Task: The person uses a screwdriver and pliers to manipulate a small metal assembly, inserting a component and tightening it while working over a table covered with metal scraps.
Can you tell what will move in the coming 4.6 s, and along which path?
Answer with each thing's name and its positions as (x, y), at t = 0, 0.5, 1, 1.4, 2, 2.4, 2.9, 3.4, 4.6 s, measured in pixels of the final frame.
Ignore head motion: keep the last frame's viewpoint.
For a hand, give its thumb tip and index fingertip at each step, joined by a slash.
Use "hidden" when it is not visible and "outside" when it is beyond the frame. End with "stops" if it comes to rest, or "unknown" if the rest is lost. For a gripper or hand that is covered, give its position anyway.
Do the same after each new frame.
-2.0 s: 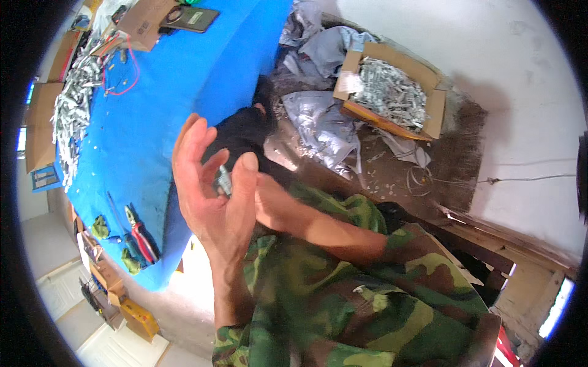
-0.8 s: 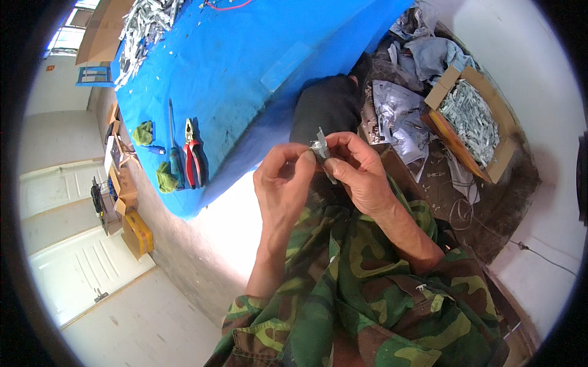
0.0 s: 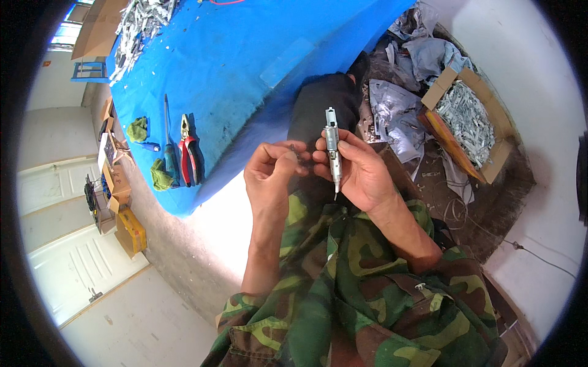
silver metal assembly: (333, 149) (332, 151) (336, 151) (349, 152) (349, 153) (346, 153) (464, 141) (398, 125) (262, 70)
small dark component: (296, 154) (301, 150) (312, 158) (313, 151) (315, 151) (315, 151) hidden hidden hidden
left hand: (290, 152)/(292, 155) (294, 149)/(289, 133) (295, 150)/(292, 135) (296, 150)/(294, 136) (298, 150)/(297, 136) (298, 151)/(298, 137) (272, 153)/(277, 146) (265, 144)/(274, 139) (205, 154)/(204, 149)
right hand: (345, 140)/(330, 132) (334, 153)/(324, 140) (324, 162)/(323, 143) (333, 159)/(330, 143) (336, 156)/(331, 144) (336, 155)/(332, 145) (481, 125)/(477, 128) (412, 101)/(407, 105) (260, 81)/(260, 74)

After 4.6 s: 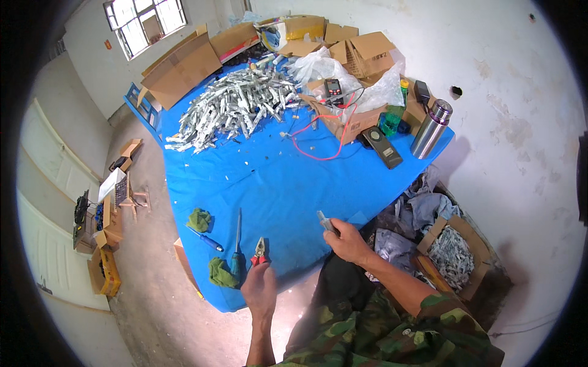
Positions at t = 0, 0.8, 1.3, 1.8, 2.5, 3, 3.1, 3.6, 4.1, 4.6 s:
silver metal assembly: (327, 224) (302, 224) (302, 225) (297, 229) (299, 229) (301, 228) stops
left hand: (269, 271)/(267, 266) (266, 274)/(257, 263) (262, 271)/(257, 262) (258, 271)/(252, 262) (257, 270)/(252, 260) (260, 268)/(254, 259) (261, 267)/(255, 258) (263, 266)/(255, 257) (232, 273)/(216, 265) (221, 275)/(216, 272)
right hand: (326, 232)/(324, 225) (302, 231)/(302, 220) (300, 233)/(302, 220) (298, 238)/(298, 222) (299, 236)/(298, 221) (302, 236)/(301, 220) (303, 235)/(302, 220) stops

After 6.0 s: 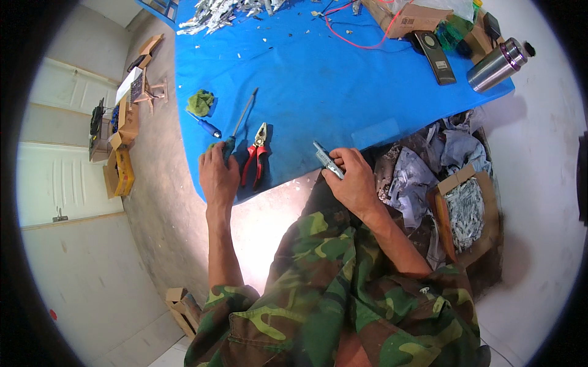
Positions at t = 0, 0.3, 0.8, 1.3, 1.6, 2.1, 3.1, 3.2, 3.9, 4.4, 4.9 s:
silver metal assembly: (328, 161) (330, 164) (327, 161) (322, 162) (320, 165) (317, 160) stops
long teal-handled screwdriver: (234, 133) (261, 146) (277, 174) (266, 183) (259, 191) (264, 192) (263, 191) (262, 191) (266, 196) stops
left hand: (230, 158)/(223, 145) (246, 174)/(241, 160) (264, 195)/(254, 182) (249, 207)/(242, 191) (240, 216)/(235, 200) (242, 219)/(241, 199) (249, 207)/(245, 199) (247, 206)/(245, 200) (252, 217)/(248, 201) (254, 218)/(250, 201) (255, 218)/(253, 202)
right hand: (328, 170)/(334, 154) (328, 173)/(336, 163) (328, 172)/(327, 175) (322, 176)/(323, 175) (318, 179)/(321, 184) (322, 168)/(320, 183) (320, 170)/(326, 180) (319, 171)/(327, 180) (320, 168)/(323, 178) (317, 170)/(324, 179) (316, 173)/(327, 180)

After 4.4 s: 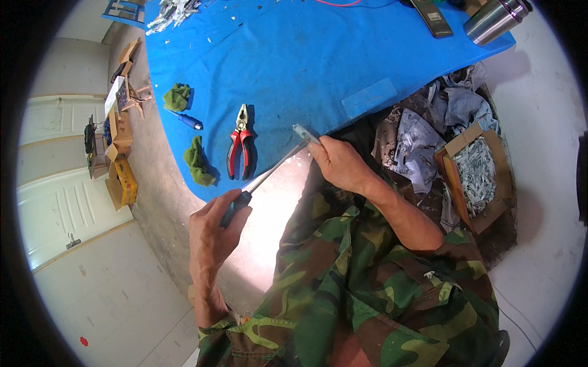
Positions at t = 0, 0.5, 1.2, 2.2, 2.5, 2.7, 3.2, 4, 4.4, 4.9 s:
long teal-handled screwdriver: (256, 185) (257, 187) (263, 189) (261, 189) (261, 189) (261, 189) (257, 189) (260, 194) (264, 199) (260, 194)
left hand: (246, 210)/(240, 193) (248, 210)/(242, 194) (254, 215)/(246, 197) (249, 217)/(244, 198) (250, 216)/(244, 196) (250, 217)/(247, 194) (243, 218)/(246, 192) (249, 223)/(246, 197) (254, 229)/(251, 202) (249, 222)/(247, 197)

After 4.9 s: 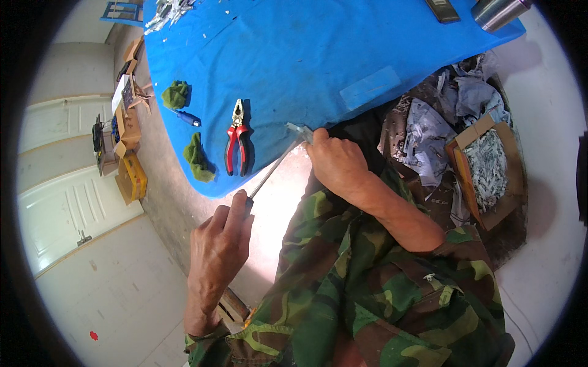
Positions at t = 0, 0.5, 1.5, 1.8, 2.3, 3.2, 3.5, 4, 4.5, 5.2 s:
long teal-handled screwdriver: (256, 191) (256, 190) (255, 188) (254, 187) (250, 186) (254, 190) (252, 189) (248, 185) (248, 182) (253, 184)
left hand: (245, 220)/(243, 194) (245, 217)/(243, 196) (246, 212)/(244, 197) (246, 211)/(240, 193) (241, 210)/(238, 190) (246, 215)/(242, 195) (245, 213)/(239, 193) (240, 209)/(236, 189) (237, 205)/(235, 185) (244, 202)/(242, 194)

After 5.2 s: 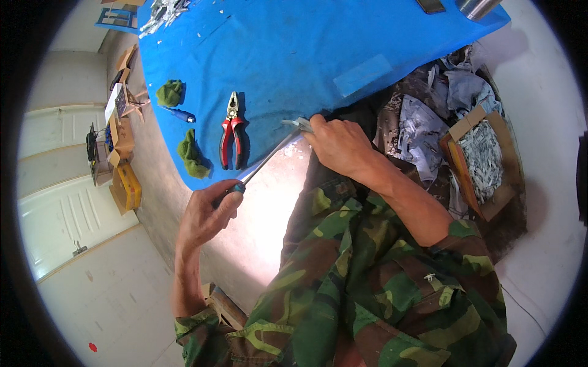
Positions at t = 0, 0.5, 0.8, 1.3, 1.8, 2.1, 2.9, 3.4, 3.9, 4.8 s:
long teal-handled screwdriver: (249, 177) (249, 177) (251, 179) (253, 177) (255, 181) (252, 179) (257, 180) (258, 181) (263, 184) (259, 180)
left hand: (241, 195)/(238, 189) (241, 200)/(237, 182) (243, 200)/(241, 186) (245, 198)/(242, 187) (248, 202)/(243, 187) (246, 200)/(242, 186) (252, 200)/(248, 190) (252, 202)/(247, 188) (258, 202)/(255, 195) (253, 199)/(250, 188)

